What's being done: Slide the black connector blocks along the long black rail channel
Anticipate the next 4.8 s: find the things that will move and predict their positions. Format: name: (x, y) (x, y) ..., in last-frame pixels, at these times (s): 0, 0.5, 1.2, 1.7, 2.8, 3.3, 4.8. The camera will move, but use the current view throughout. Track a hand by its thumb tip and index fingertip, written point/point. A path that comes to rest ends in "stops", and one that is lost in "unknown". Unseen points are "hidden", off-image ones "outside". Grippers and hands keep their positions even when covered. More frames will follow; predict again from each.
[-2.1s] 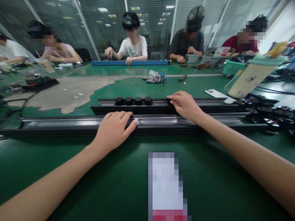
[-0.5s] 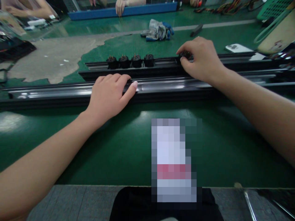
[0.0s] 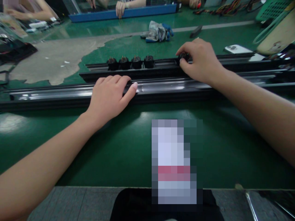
black connector block: (184, 58) (184, 58) (184, 58) (186, 57) (188, 57) (188, 56) (191, 56)
right hand: (183, 61)/(176, 57) (180, 62)/(176, 57) (179, 62)/(176, 58) (181, 61)/(178, 58) (185, 60)/(180, 57) (185, 60)/(180, 56) (187, 59)/(183, 56)

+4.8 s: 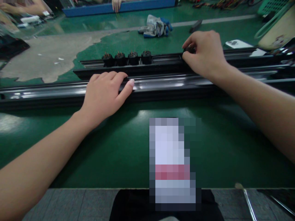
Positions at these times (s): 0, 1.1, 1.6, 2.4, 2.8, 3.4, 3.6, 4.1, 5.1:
black connector block: (190, 51) (191, 51) (193, 50) (194, 51) (194, 51) (196, 51) (196, 51) (196, 52) (199, 50)
right hand: (186, 55)/(181, 51) (187, 55)/(183, 52) (189, 54)/(183, 52) (188, 56)/(185, 54) (188, 58)/(188, 52) (190, 55)/(189, 53) (191, 56)/(190, 54) (189, 57)/(195, 52) (191, 55)/(195, 53)

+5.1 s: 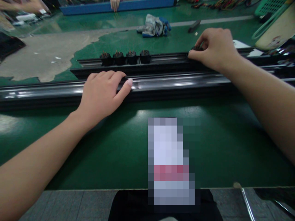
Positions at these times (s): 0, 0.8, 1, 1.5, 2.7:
right hand: (190, 55)/(194, 53) (191, 55)/(197, 52) (191, 55)/(197, 53) (191, 54)/(197, 53) (194, 53)/(201, 53)

